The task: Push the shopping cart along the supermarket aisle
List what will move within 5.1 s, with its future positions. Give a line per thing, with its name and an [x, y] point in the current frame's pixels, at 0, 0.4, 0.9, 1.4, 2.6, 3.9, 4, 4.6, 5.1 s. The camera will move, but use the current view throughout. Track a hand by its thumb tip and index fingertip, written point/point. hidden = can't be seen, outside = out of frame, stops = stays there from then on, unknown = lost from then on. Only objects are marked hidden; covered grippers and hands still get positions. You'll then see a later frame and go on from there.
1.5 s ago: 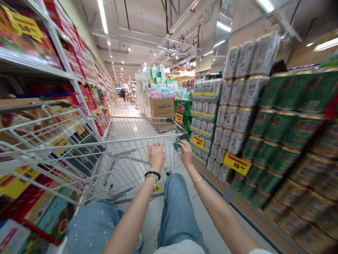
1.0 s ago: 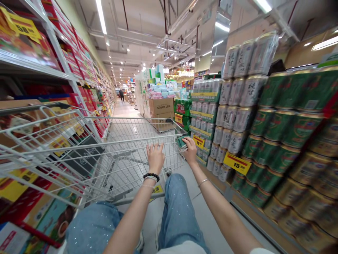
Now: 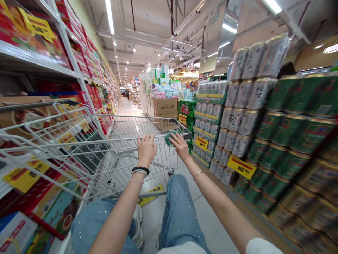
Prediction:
metal wire shopping cart: [121, 155] [123, 154] [122, 154] [126, 153] [132, 153] [133, 153] [135, 152] [129, 153] [134, 153]
green scouring pad: [171, 138] [176, 139] [186, 133] [179, 134] [137, 138] [154, 135] [142, 137] [183, 133] [157, 134]
left hand: [153, 144]/[155, 136] [154, 145]/[155, 136] [154, 145]/[156, 137] [129, 145]/[130, 139] [117, 143]/[118, 139] [125, 146]/[126, 138] [124, 146]/[126, 138] [125, 148]/[126, 139] [114, 148]/[118, 140]
right hand: [178, 144]/[168, 138] [181, 148]/[174, 137] [189, 141]/[183, 131] [184, 139]/[177, 132] [140, 151]/[133, 135] [156, 146]/[151, 133] [144, 147]/[136, 135] [185, 139]/[181, 129] [160, 143]/[151, 133]

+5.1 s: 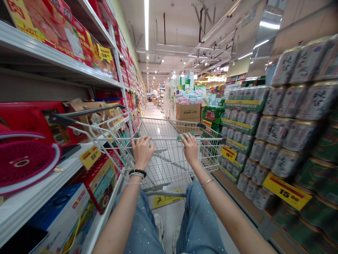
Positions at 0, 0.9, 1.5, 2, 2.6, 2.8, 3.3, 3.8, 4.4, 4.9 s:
metal wire shopping cart: [164, 152] [169, 152] [171, 151] [171, 151] [170, 149] [172, 149] [174, 147] [175, 146] stops
green scouring pad: [185, 137] [166, 138] [169, 137] [161, 138] [183, 136] [164, 137] [148, 136] [153, 135] [172, 132] [171, 134]
left hand: [149, 145]/[153, 138] [139, 148]/[142, 138] [141, 149]/[145, 138] [146, 148]/[150, 138] [135, 152]/[130, 139] [130, 151]/[129, 137] [133, 148]/[137, 137] [135, 148]/[140, 137] [136, 149]/[141, 139] [133, 152]/[139, 139]
right hand: [187, 145]/[179, 135] [166, 146]/[159, 137] [170, 146]/[161, 139] [159, 146]/[151, 138] [183, 145]/[177, 134] [165, 146]/[156, 136] [147, 145]/[139, 136] [151, 143]/[142, 135] [173, 138]/[165, 131] [173, 144]/[165, 133]

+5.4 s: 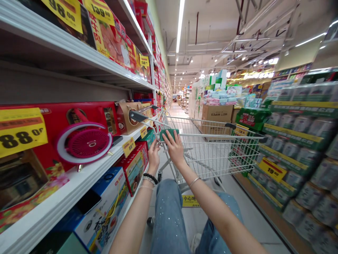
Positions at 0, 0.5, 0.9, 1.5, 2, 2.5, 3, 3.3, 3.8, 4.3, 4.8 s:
green scouring pad: [169, 135] [174, 140] [176, 153] [182, 158] [186, 158] [182, 152] [176, 143] [175, 139] [172, 132] [164, 122] [156, 120]
left hand: [159, 147]/[158, 138] [161, 145]/[161, 138] [163, 150]/[163, 141] [163, 151]/[169, 149] [162, 147]/[170, 147] [160, 144]/[169, 146] [152, 136]/[165, 138] [148, 133]/[160, 134] [150, 130]/[161, 131] [136, 124]/[148, 121] [126, 122]/[140, 119]
right hand: [169, 144]/[162, 135] [175, 149]/[167, 141] [180, 161]/[171, 154] [185, 165]/[176, 159] [187, 166]/[179, 161] [184, 159]/[176, 153] [176, 150]/[169, 144] [176, 146]/[168, 139] [173, 139]/[166, 132] [167, 131]/[158, 126] [158, 130]/[149, 124]

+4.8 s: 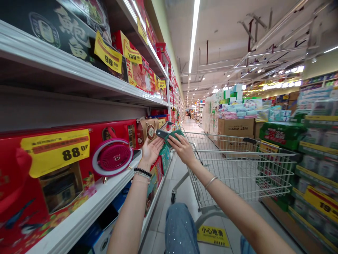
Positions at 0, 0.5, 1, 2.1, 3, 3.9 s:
metal wire shopping cart: [229, 163] [229, 163] [229, 160] [216, 153] [207, 146] [218, 150]
green scouring pad: [174, 137] [170, 134] [185, 139] [229, 141] [236, 128] [250, 124]
left hand: [148, 138]/[159, 136] [147, 135]/[157, 133] [157, 139]/[164, 135] [193, 136]/[187, 130] [215, 129]/[213, 123] [219, 129]/[223, 123]
right hand: [176, 146]/[167, 141] [167, 141]/[160, 137] [188, 147]/[179, 140] [240, 154]/[226, 139] [245, 144]/[234, 125] [257, 132]/[243, 123]

